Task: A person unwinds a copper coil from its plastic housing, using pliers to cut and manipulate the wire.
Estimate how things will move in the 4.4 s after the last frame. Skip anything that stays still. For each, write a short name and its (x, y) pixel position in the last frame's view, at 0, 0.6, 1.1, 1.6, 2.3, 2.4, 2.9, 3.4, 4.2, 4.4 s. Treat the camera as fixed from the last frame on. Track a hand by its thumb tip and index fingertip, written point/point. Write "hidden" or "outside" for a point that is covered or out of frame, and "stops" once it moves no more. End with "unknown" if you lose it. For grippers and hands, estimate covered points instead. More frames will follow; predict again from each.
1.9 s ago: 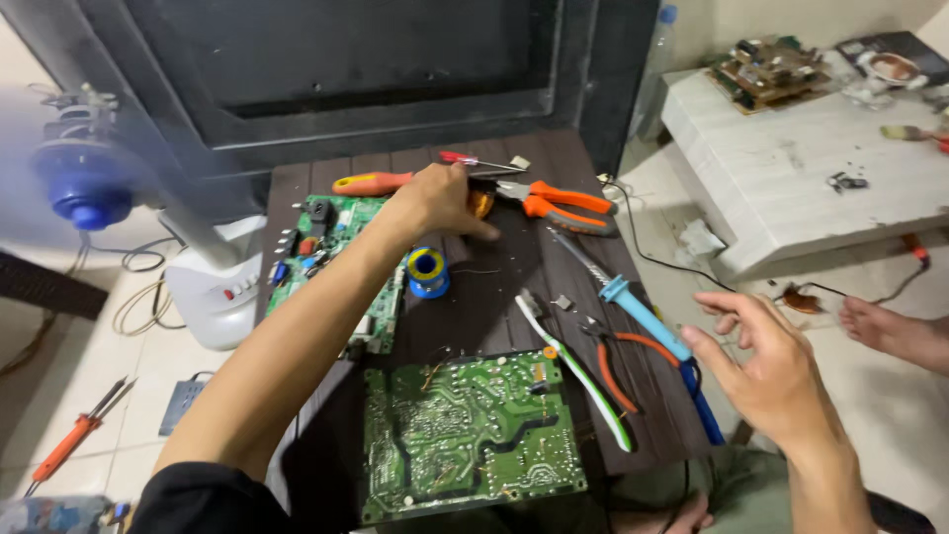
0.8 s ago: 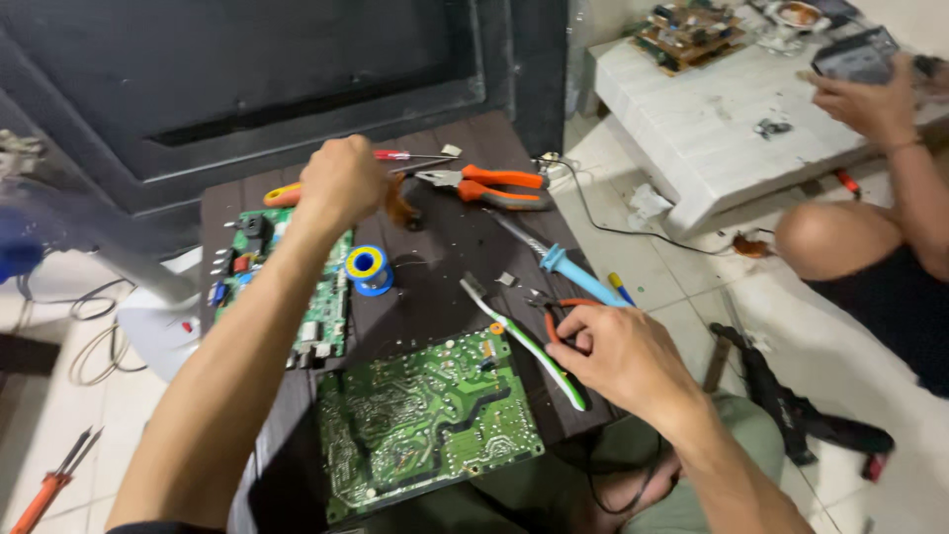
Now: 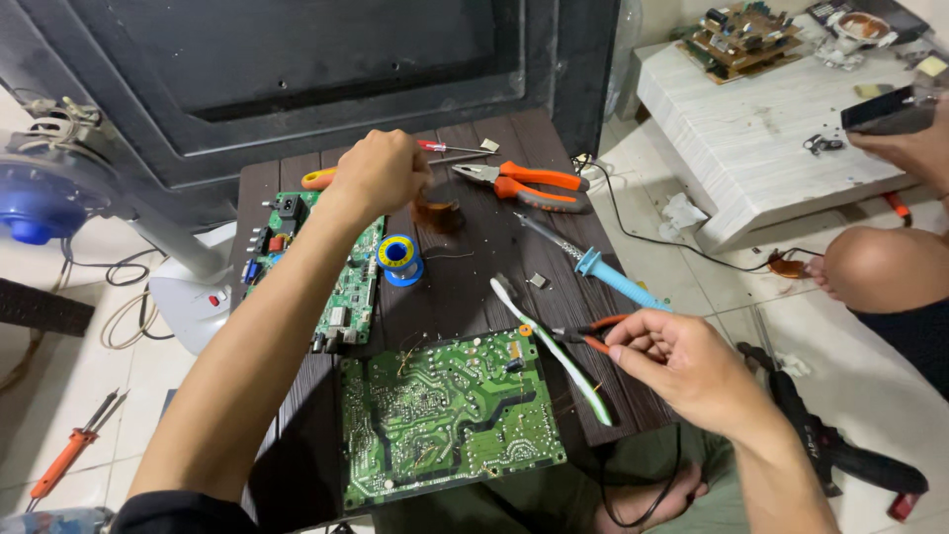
copper coil on plastic housing: (437, 217) (440, 217) (427, 211) (431, 205) (431, 197) (436, 186) (452, 204) (456, 225) (490, 251) (443, 226)
large orange and grey pliers: (519, 182) (519, 182) (519, 182) (519, 182) (495, 145) stops
left hand: (410, 179)/(420, 187) (416, 229)/(435, 199) (431, 214)/(438, 209) (432, 201)/(439, 203) (426, 220)/(439, 186) (431, 212)/(438, 173) (478, 237)/(453, 186) (458, 257)/(476, 213) (469, 276)/(497, 227) (427, 259)/(430, 220)
right hand: (612, 352)/(608, 350) (605, 350)/(599, 347) (632, 310)/(633, 294) (577, 215)/(573, 173) (552, 154)/(538, 122) (545, 157)/(530, 132) (481, 205)/(486, 205) (497, 200)/(501, 204) (617, 122)/(598, 130) (637, 99)/(620, 108)

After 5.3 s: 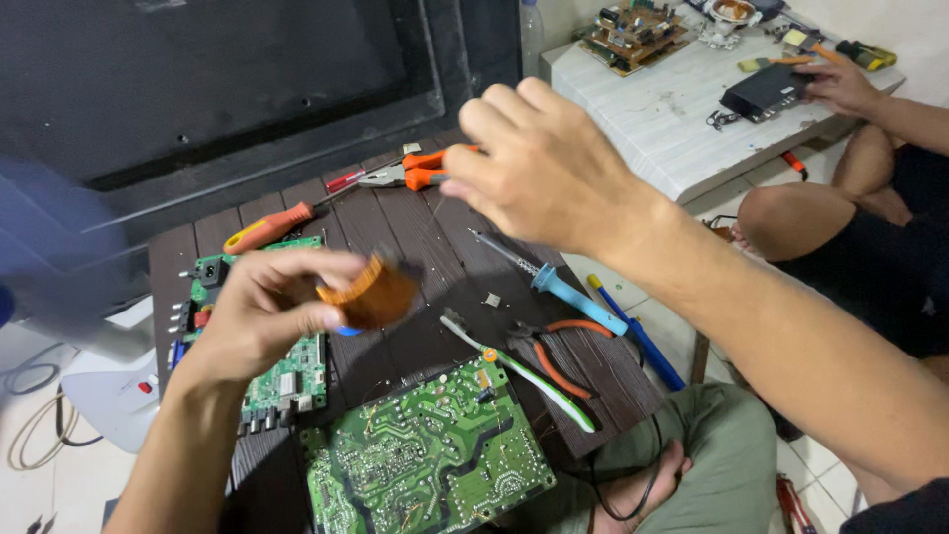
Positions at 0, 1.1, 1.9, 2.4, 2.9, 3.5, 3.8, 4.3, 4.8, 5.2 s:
copper coil on plastic housing: (374, 295) (363, 393) (356, 226) (355, 247) hidden hidden hidden hidden hidden hidden
left hand: (338, 318)/(349, 262) (361, 366)/(392, 356) (370, 227)/(385, 202) (424, 179)/(393, 90) (421, 90)/(424, 130) (425, 173)/(428, 182) (406, 169)/(415, 182) (419, 178)/(412, 190) (430, 199)/(415, 208) (416, 206)/(414, 209)
right hand: (444, 185)/(482, 166) (441, 133)/(504, 104) outside unknown

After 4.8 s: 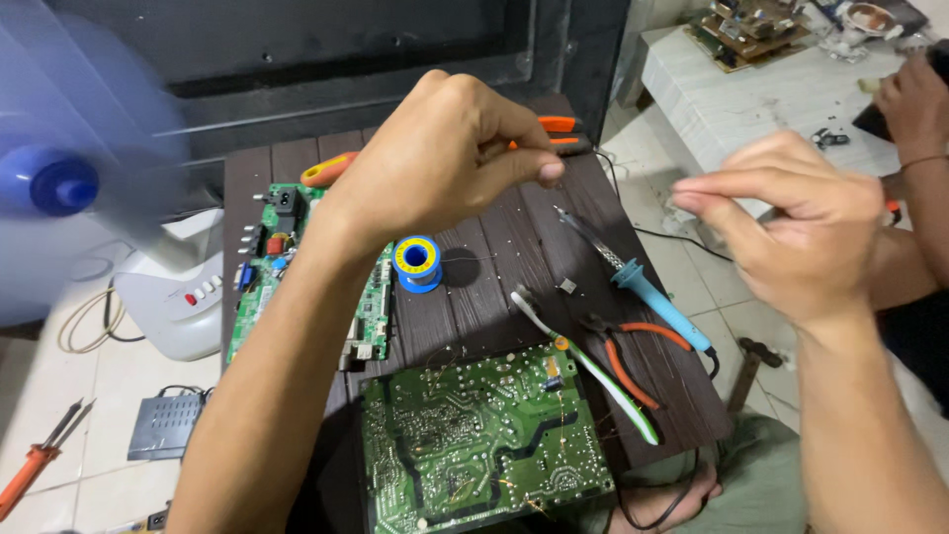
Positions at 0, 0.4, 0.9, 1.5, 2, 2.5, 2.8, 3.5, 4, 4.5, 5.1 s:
small orange-handled wire cutters: (624, 344) (624, 344) (621, 343) (663, 380) (695, 246) (627, 263) (617, 295) (595, 289) (572, 281) (575, 281) (625, 272)
left hand: (562, 167)/(537, 174) (541, 172)/(534, 175) (551, 170)/(529, 180) (567, 158)/(536, 178) (572, 160)/(535, 185) (572, 190)/(547, 204) (548, 210)/(538, 219) (496, 214)/(471, 226) (500, 222)/(485, 232) (500, 220)/(487, 228) (486, 209)/(466, 218)
right hand: (673, 187)/(688, 181) (659, 367)/(641, 350) (648, 351)/(656, 338) (679, 358)/(726, 403) (706, 307)/(636, 279) (642, 310)/(586, 265) (636, 327)/(577, 307) (627, 283)/(562, 307) (604, 271)/(550, 306) (608, 271)/(582, 316) (673, 260)/(624, 302)

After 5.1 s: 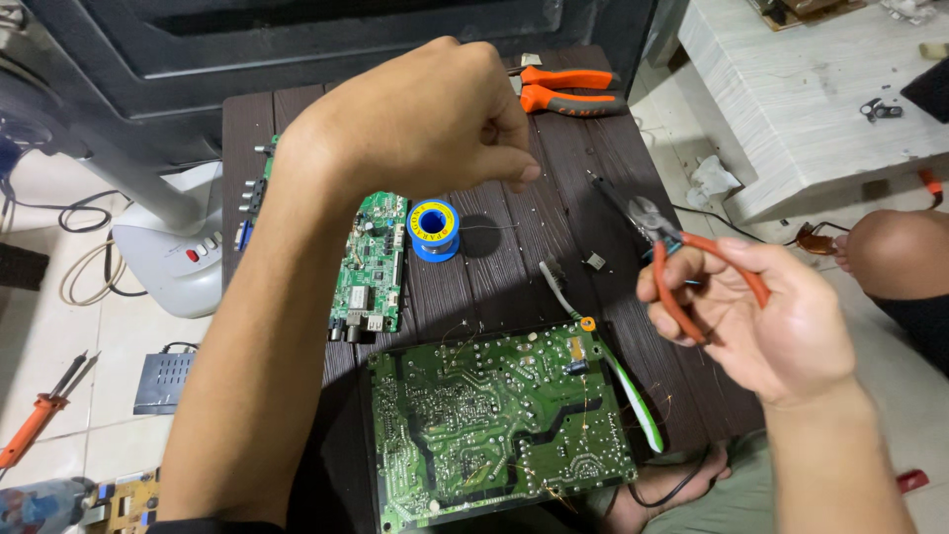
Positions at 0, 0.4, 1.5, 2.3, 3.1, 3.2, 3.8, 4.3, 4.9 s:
small orange-handled wire cutters: (679, 252) (710, 207) (693, 215) (804, 214) (798, 208) (798, 233) (792, 263) (844, 270) (679, 337)
left hand: (525, 172)/(502, 182) (547, 181)/(531, 194) (537, 161)/(517, 173) (591, 196)/(566, 197) (609, 195)/(580, 204) (602, 186)/(584, 193) (672, 249)/(660, 252) (639, 224)/(609, 228) (648, 227)/(621, 242)
right hand: (733, 242)/(671, 285) (650, 239)/(647, 212) (638, 248)/(640, 245) (752, 245)/(746, 227) (790, 241)/(744, 247) (831, 268)/(749, 274) (698, 265)/(716, 245) (818, 284)/(773, 271) (701, 370)/(634, 333)

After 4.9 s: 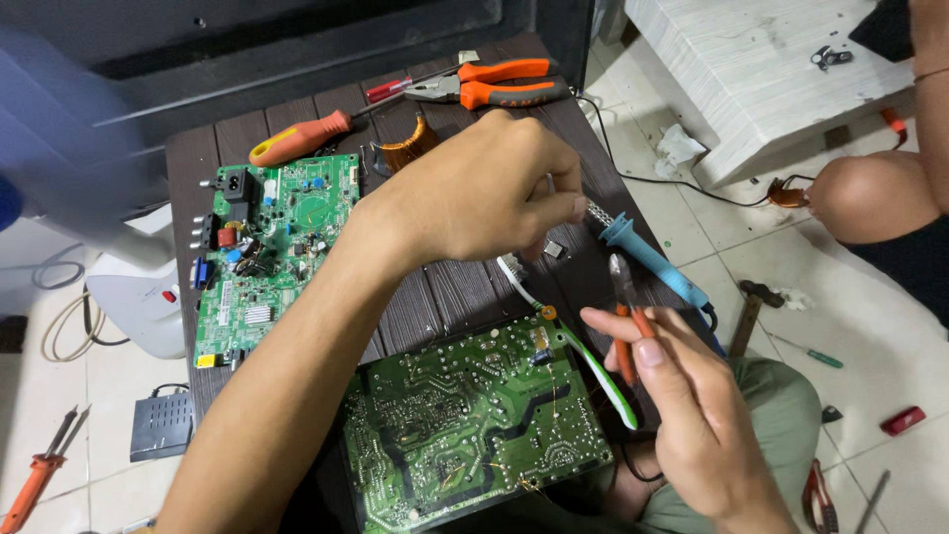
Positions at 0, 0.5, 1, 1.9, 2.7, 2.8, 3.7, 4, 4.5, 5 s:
small orange-handled wire cutters: (629, 313) (619, 299) (616, 295) (683, 295) (670, 187) (669, 185) (758, 157) (644, 247) (564, 208) (565, 215)
left hand: (580, 210)/(559, 228) (572, 229)/(557, 248) (575, 232)/(556, 252) (548, 223)/(535, 241) (591, 226)/(579, 236) (594, 223)/(583, 239) (496, 167)/(498, 192) (497, 134)/(487, 165) (518, 151)/(504, 178) (523, 174)/(510, 191)
right hand: (650, 343)/(588, 315) (650, 321)/(582, 308) (645, 310)/(585, 332) (742, 292)/(675, 342) (610, 232)/(626, 212) (610, 230)/(626, 218) (711, 191)/(710, 183) (654, 269)/(599, 263) (558, 224)/(526, 225) (568, 224)/(543, 261)

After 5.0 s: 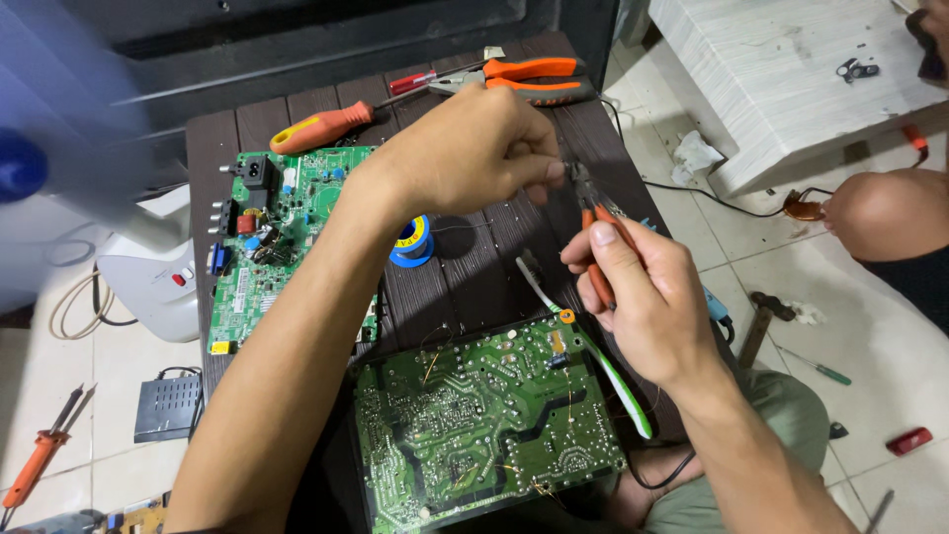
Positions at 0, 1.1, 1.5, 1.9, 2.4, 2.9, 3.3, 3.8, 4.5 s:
small orange-handled wire cutters: (595, 218) (648, 147) (631, 140) (731, 111) (720, 97) (611, 213) (574, 202) (578, 202) (641, 325)
left hand: (553, 174)/(539, 192) (558, 186)/(547, 203) (558, 187)/(556, 202) (518, 177)/(525, 200) (509, 164)/(516, 186) (512, 166)/(517, 185) (509, 167)/(516, 187) (513, 172)/(513, 193) (514, 184)/(515, 192)
right hand: (598, 228)/(568, 263) (586, 198)/(589, 168) (582, 182)/(581, 179) (674, 151)/(679, 153) (676, 129)/(673, 126) (595, 230)/(619, 265) (557, 218)/(586, 250) (566, 211)/(568, 244) (648, 346)/(623, 376)

